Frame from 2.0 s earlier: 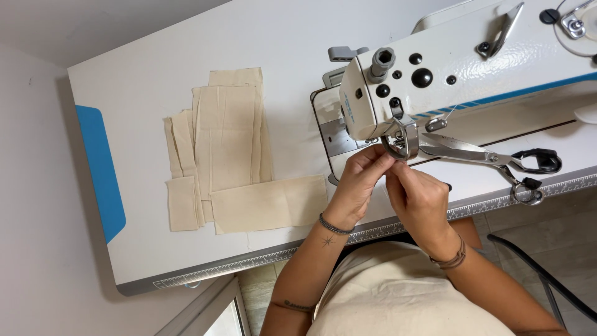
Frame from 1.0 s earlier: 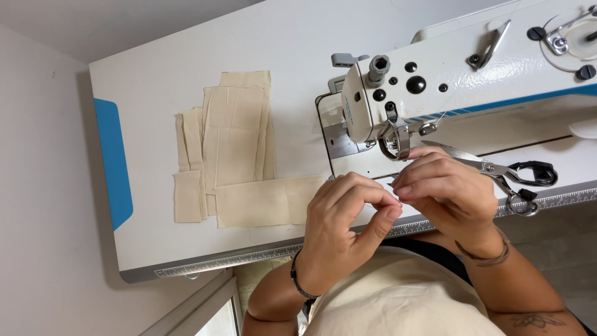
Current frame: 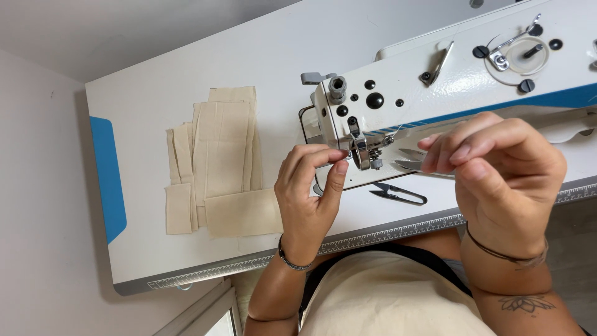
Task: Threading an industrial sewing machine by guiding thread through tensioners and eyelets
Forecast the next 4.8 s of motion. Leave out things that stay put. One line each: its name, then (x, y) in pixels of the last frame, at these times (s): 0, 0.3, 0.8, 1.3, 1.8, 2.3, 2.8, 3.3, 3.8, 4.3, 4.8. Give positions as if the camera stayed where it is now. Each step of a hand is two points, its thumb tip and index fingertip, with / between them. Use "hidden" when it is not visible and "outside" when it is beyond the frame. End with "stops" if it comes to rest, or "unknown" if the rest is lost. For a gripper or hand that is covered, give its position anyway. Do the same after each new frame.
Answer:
white sewing thread: (382, 147) (394, 134) (371, 147) (376, 144) (378, 146) (379, 147) (375, 146) (347, 156) (317, 167) (311, 180) (335, 167)
left hand: (341, 160)/(342, 157) (344, 156)/(345, 154) (354, 156)/(348, 140) (354, 158)/(340, 148) (351, 159)/(337, 152) (353, 159)/(338, 153) (353, 161)/(338, 155) (336, 159)/(333, 160) (247, 177)/(250, 173) (270, 190)/(276, 189) (288, 196)/(296, 194)
right hand: (468, 160)/(462, 156) (505, 117)/(499, 119) (380, 141)/(378, 149) (382, 134)/(380, 149) (379, 136)/(379, 152) (381, 135)/(378, 153) (373, 135)/(371, 151) (376, 151)/(382, 155) (379, 207)/(384, 203) (334, 172)/(322, 168) (347, 159)/(333, 165)

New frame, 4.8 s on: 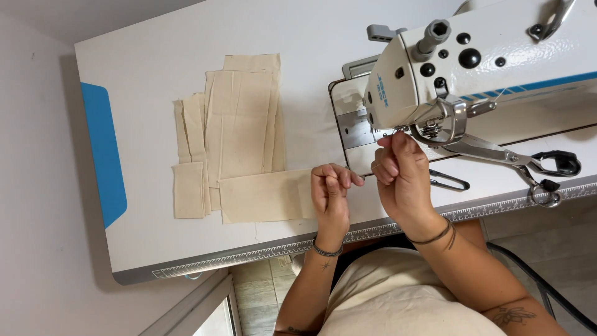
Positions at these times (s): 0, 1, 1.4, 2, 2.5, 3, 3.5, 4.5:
white sewing thread: (384, 146) (384, 150) (396, 141) (383, 135) (380, 132) (390, 134) (381, 200) (370, 206)
left hand: (327, 177)/(334, 175) (344, 172)/(348, 172) (398, 145)/(392, 139) (372, 142)/(370, 144) (376, 142)/(372, 143) (388, 135)/(383, 138) (382, 198)/(378, 200) (361, 214)/(358, 217)
right hand: (399, 136)/(381, 143) (401, 134)/(390, 138) (393, 143)/(385, 149) (421, 118)/(421, 129) (424, 113)/(429, 125) (412, 154)/(410, 157) (384, 214)/(386, 215) (384, 206)/(385, 191)

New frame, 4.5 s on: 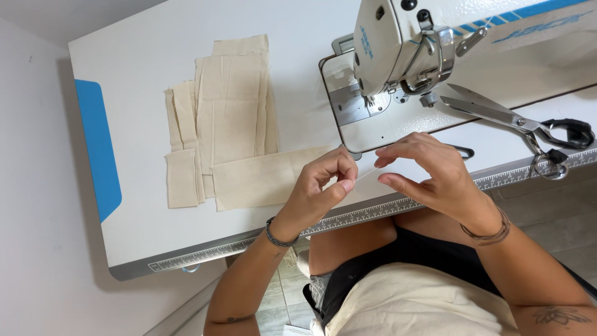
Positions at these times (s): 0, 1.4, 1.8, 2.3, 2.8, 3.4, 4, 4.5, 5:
white sewing thread: (364, 175) (370, 96) stops
left hand: (354, 184)/(352, 188) (359, 89)/(361, 87) (362, 93)/(362, 91) (363, 95)/(363, 94) (364, 97)/(361, 95) (363, 96)/(365, 90) (362, 93)/(361, 91) (360, 92)/(359, 90) (366, 93)/(361, 85)
right hand: (379, 174)/(379, 157) (387, 98)/(386, 104) (382, 95)/(383, 100) (381, 95)/(386, 102) (379, 96)/(386, 102) (382, 96)/(388, 101) (381, 94)/(391, 104) (379, 97)/(397, 115) (376, 100)/(391, 108)

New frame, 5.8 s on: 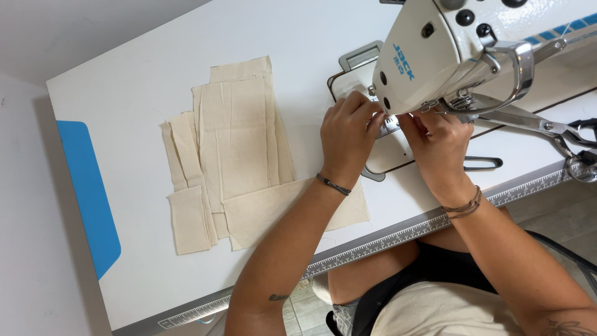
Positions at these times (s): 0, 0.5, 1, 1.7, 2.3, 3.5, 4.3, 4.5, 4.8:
white sewing thread: (389, 115) (390, 114) (386, 112) (371, 108) (336, 144) (392, 156) (397, 168) (398, 170) (401, 165)
left hand: (384, 111)/(379, 108) (384, 109)/(380, 106) (380, 109)/(379, 106) (341, 96)/(342, 95) (337, 143)/(339, 140) (390, 155)/(382, 161) (395, 171)/(391, 175) (397, 172)/(392, 175) (398, 166)/(395, 167)
right hand: (405, 109)/(410, 113) (406, 109)/(409, 113) (402, 109)/(409, 115) (387, 144)/(387, 130) (370, 168)/(370, 156) outside (402, 171)/(405, 163) (406, 168)/(406, 167) (408, 164)/(412, 164)

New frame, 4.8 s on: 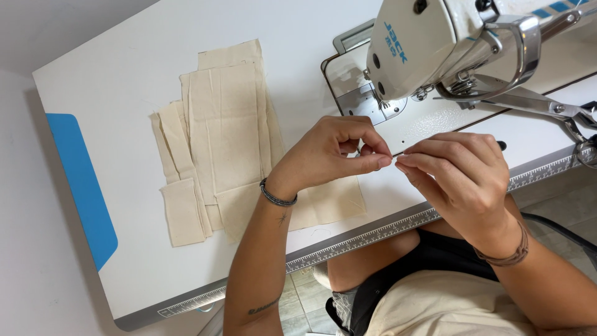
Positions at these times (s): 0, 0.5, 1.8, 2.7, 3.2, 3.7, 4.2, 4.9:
white sewing thread: (394, 160) (380, 107) (432, 155) (430, 155) (370, 99) (377, 101) (375, 97) (373, 97)
black thread snips: (502, 145) (502, 145) (459, 167) (458, 168) (481, 136) stops
left hand: (391, 160)/(388, 162) (376, 112)/(375, 115) (427, 158)/(425, 153) (424, 155)/(420, 152) (364, 100)/(363, 102) (369, 104)/(371, 111) stops
right hand: (402, 158)/(405, 158) (387, 137)/(394, 108) (461, 182)/(448, 155) (449, 176)/(446, 160) (399, 139)/(404, 112) (373, 136)/(375, 105) (376, 135)/(377, 105) (380, 136)/(381, 106)

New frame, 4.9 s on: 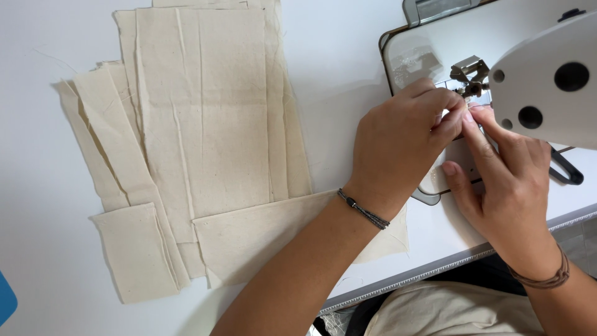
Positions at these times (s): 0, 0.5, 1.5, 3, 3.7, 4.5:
right hand: (452, 159)/(465, 116) (452, 160)/(465, 117) (451, 160)/(462, 120) (453, 160)/(465, 119) (454, 160)/(466, 120) (485, 145)/(487, 114)

